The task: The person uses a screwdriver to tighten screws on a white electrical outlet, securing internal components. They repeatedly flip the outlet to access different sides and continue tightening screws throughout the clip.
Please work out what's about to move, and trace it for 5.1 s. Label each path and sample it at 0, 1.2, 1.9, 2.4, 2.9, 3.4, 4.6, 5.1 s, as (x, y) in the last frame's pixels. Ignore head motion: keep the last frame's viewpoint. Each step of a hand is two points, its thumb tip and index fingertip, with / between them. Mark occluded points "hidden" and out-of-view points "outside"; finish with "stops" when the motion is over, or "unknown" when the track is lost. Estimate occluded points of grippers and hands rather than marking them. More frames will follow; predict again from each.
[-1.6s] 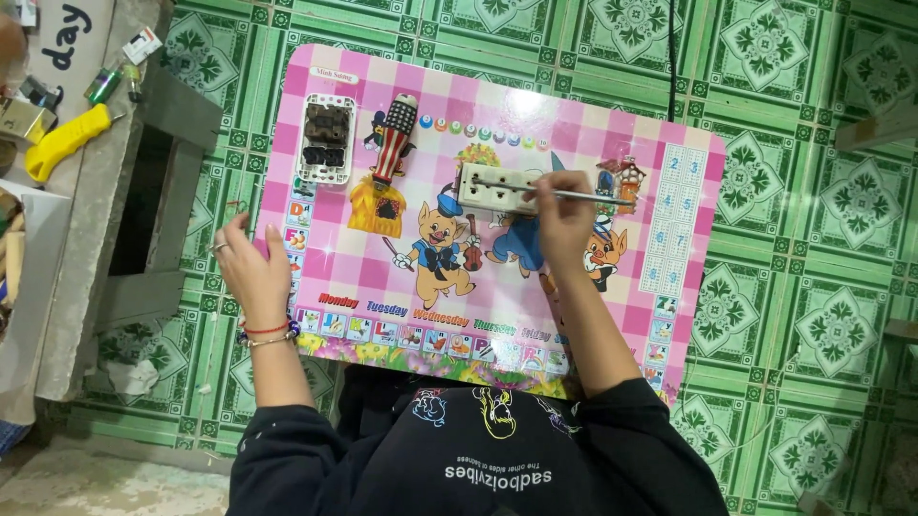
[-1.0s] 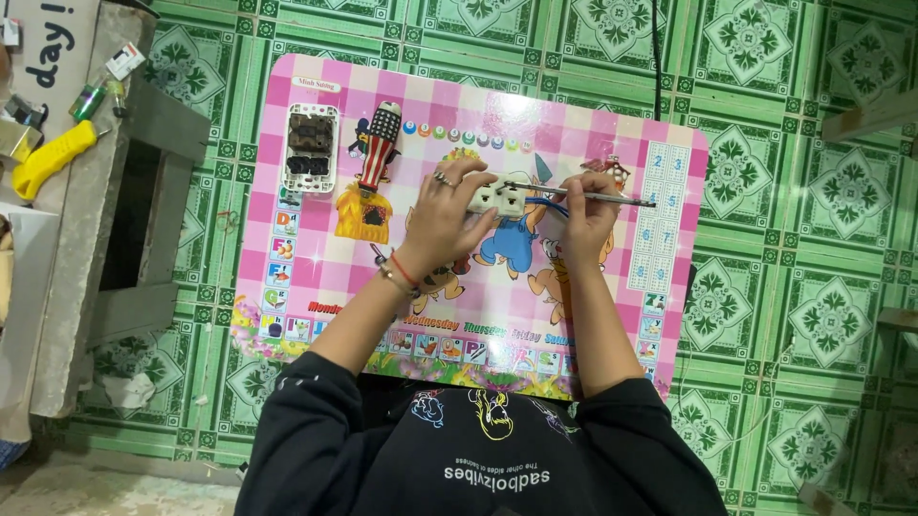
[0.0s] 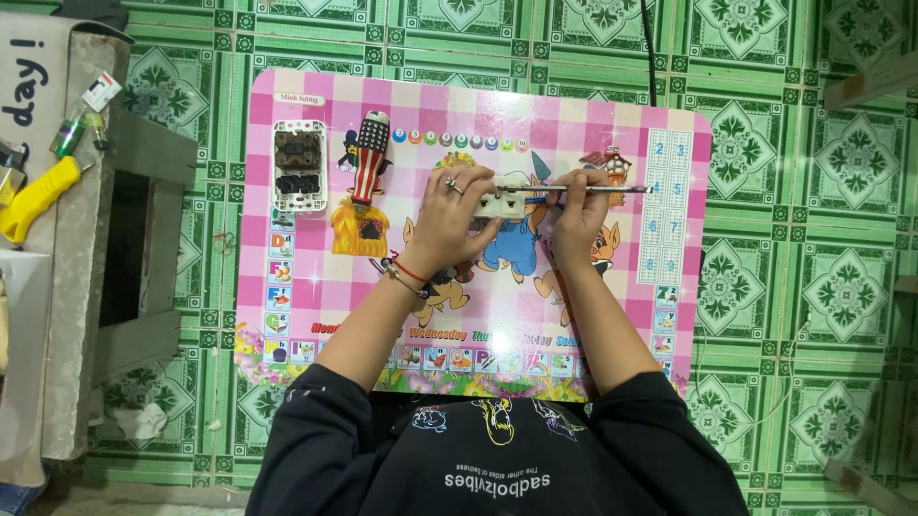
thin metal screwdriver shaft: (569, 188) (581, 189) (533, 177) (526, 173) (542, 173) (542, 169) (522, 168) (529, 160)
left hand: (500, 217)/(498, 189) (505, 216)/(500, 192) (505, 219)/(501, 188) (506, 219)/(502, 188) (505, 219)/(503, 184) (505, 218)/(503, 180) (509, 209)/(504, 171) (511, 208)/(512, 172)
right hand: (585, 174)/(569, 181) (594, 174)/(579, 182) (509, 172)/(507, 164) (507, 171)/(520, 174) (510, 166)/(528, 164) (515, 162)/(534, 163) (511, 154)/(522, 162) (511, 149)/(525, 160)

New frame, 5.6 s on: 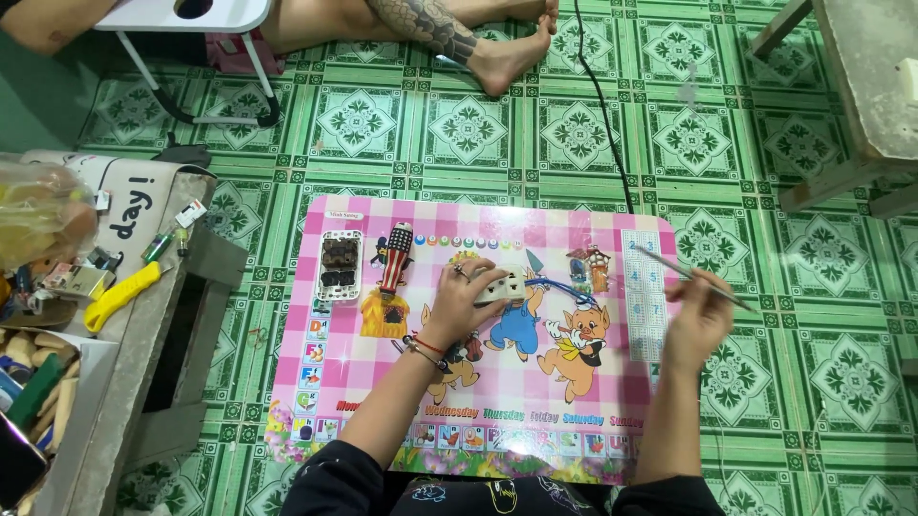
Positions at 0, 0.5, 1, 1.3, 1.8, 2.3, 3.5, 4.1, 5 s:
white electrical outlet strip: (493, 288) (494, 279) (488, 271) (486, 273) (481, 268) (478, 264) (479, 292) stops
left hand: (510, 301)/(508, 274) (511, 299)/(498, 262) (508, 287)/(490, 254) (509, 289)/(488, 257) (507, 286)/(483, 252) (506, 281)/(479, 249) (483, 318)/(480, 265) (483, 317)/(482, 271) (479, 316)/(479, 264)
right hand: (697, 276)/(690, 273) (691, 313)/(684, 319) (689, 283)/(686, 289) (690, 276)/(689, 281) (683, 264)/(682, 270) (676, 247)/(676, 253) (684, 341)/(685, 348) (690, 351)/(689, 355) (690, 374)/(692, 375)

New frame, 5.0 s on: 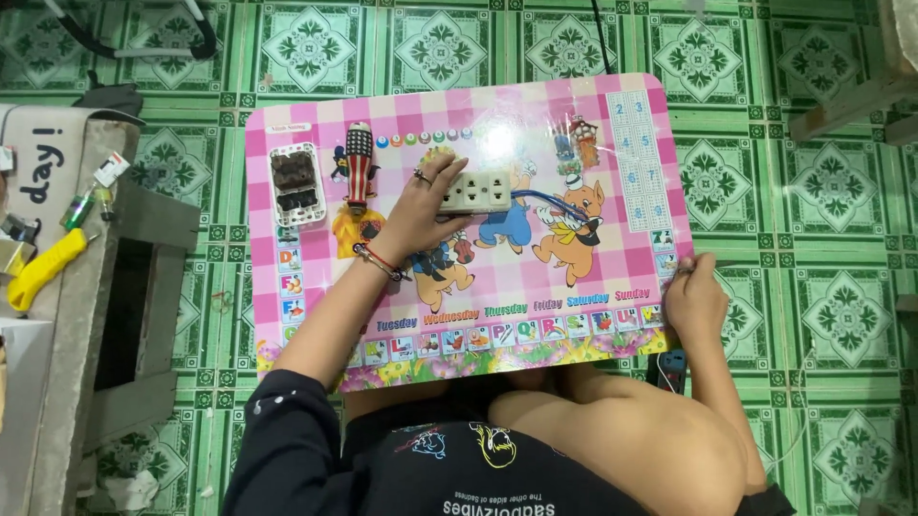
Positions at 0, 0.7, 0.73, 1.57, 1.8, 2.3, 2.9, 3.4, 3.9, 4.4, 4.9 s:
white electrical outlet strip: (470, 192) (468, 204) (469, 203) (506, 201) (508, 201) (509, 207) (504, 209) stops
thin metal screwdriver shaft: hidden hidden hidden (581, 166) (560, 153) (547, 161) (543, 174) stops
pink cartoon lap table: (465, 229) (459, 247) (459, 247) (465, 235) stops
left hand: (470, 219)/(468, 159) (463, 234)/(466, 178) (463, 234)/(465, 178) (508, 221)/(491, 179) (517, 223)/(500, 181) (510, 228)/(504, 184) (517, 226)/(517, 197) (515, 227)/(513, 193) (516, 225)/(516, 192) (511, 226)/(517, 189) (508, 230)/(514, 197)
right hand: (687, 267)/(689, 270) (666, 303)/(700, 320) (667, 304)/(701, 319) (566, 141)/(575, 168) (538, 119)/(552, 163) (509, 158)/(547, 167) (521, 175)/(545, 176) (509, 175)/(515, 168) (513, 171)/(508, 157) (524, 182)/(524, 150) (525, 168)/(530, 154)

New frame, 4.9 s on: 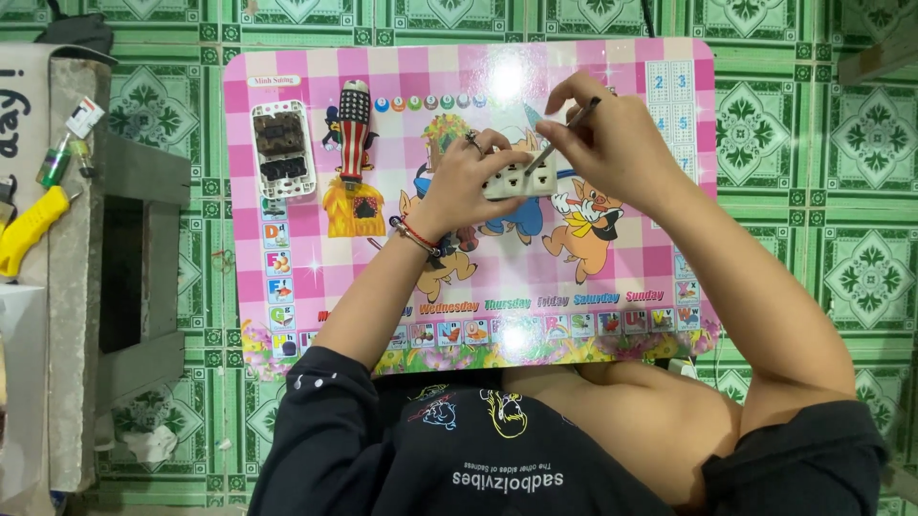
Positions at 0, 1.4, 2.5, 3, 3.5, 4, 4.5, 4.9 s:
white electrical outlet strip: (515, 178) (513, 170) (511, 167) (499, 167) (501, 170) (494, 174) (502, 173) (501, 169)
thin metal screwdriver shaft: (562, 136) (537, 131) (550, 121) (538, 127) (542, 128) (549, 131) stops
left hand: (519, 197)/(528, 160) (517, 186)/(523, 156) (521, 189)/(523, 159) (506, 196)/(510, 163) (507, 195)/(512, 163) (505, 199)/(508, 168) (511, 195)/(514, 163) (511, 192)/(513, 159)
right hand: (545, 131)/(552, 114) (530, 115)/(537, 108) (537, 127)/(542, 115) (530, 132)/(533, 119) (535, 137)/(530, 118) (541, 141)/(537, 125) (537, 127)/(543, 108) (532, 133)/(541, 122)

